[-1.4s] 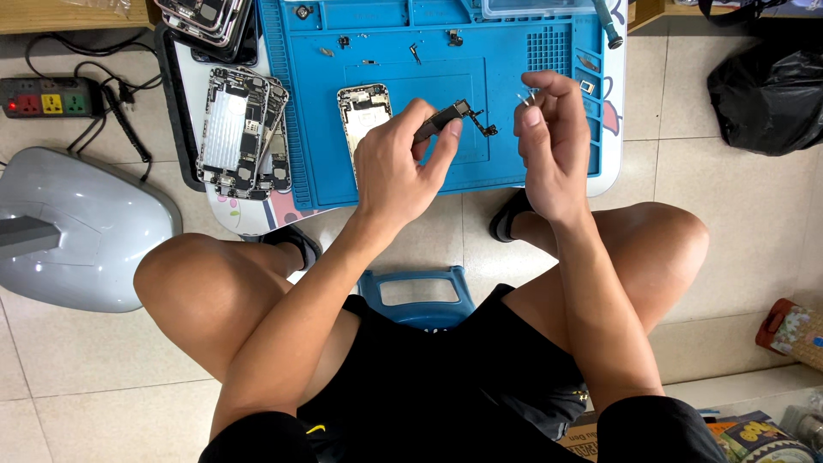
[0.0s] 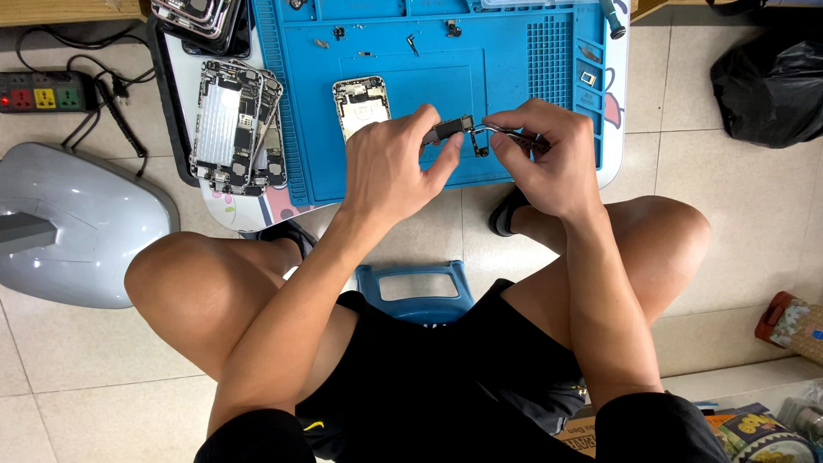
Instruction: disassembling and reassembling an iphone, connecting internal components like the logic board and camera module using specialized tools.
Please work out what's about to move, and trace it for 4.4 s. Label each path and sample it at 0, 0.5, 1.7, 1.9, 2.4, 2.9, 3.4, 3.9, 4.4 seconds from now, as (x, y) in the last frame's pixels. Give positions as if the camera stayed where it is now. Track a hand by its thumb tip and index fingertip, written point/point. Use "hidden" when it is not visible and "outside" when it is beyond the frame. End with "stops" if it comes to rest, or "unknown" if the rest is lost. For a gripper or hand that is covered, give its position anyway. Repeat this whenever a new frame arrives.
iPhone logic board: (454, 127) (454, 128) (453, 127) (453, 126) (447, 116) (448, 96) (446, 89) (447, 94) (445, 114)
curved metal tweezers: (512, 135) (511, 137) (510, 135) (510, 136) (504, 125) (507, 105) (505, 101) (506, 108) (506, 125)
left hand: (466, 141)/(435, 138) (467, 142)/(436, 139) (465, 139)/(437, 138) (464, 138)/(437, 139) (457, 128)/(431, 129) (458, 103)/(437, 108) (456, 95)/(435, 103) (456, 99)/(438, 110) (453, 119)/(436, 135)
right hand: (496, 134)/(486, 120) (494, 136)/(482, 125) (491, 132)/(479, 123) (490, 131)/(479, 124) (483, 122)/(474, 112) (486, 102)/(475, 90) (483, 99)/(475, 88) (483, 103)/(476, 92) (483, 118)/(475, 109)

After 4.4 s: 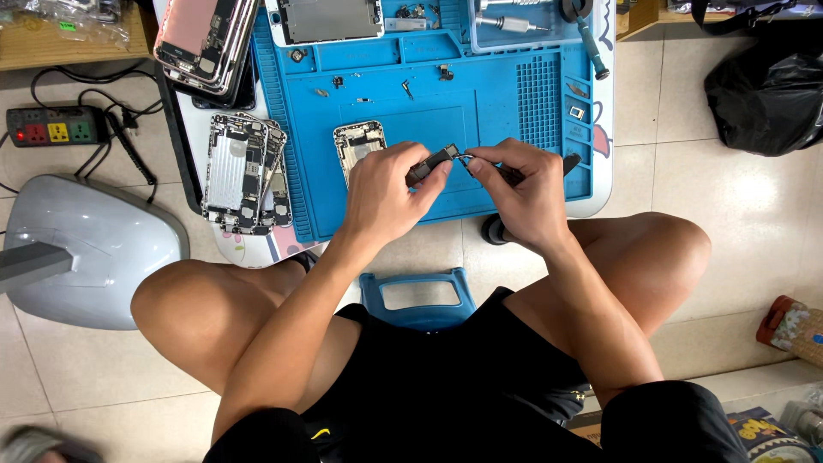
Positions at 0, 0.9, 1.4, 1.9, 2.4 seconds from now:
iPhone logic board: (438, 158) (428, 190) (430, 161) (425, 151) (424, 153)
curved metal tweezers: (496, 166) (487, 192) (489, 179) (471, 167) (464, 166)
left hand: (446, 164)/(431, 177) (436, 188)/(450, 169) (443, 164)/(441, 140) (437, 158)/(435, 137) (438, 159)/(442, 143)
right hand: (475, 159)/(467, 151) (468, 188)/(457, 183) (489, 180)/(478, 173) (466, 165)/(456, 162) (458, 163)/(452, 162)

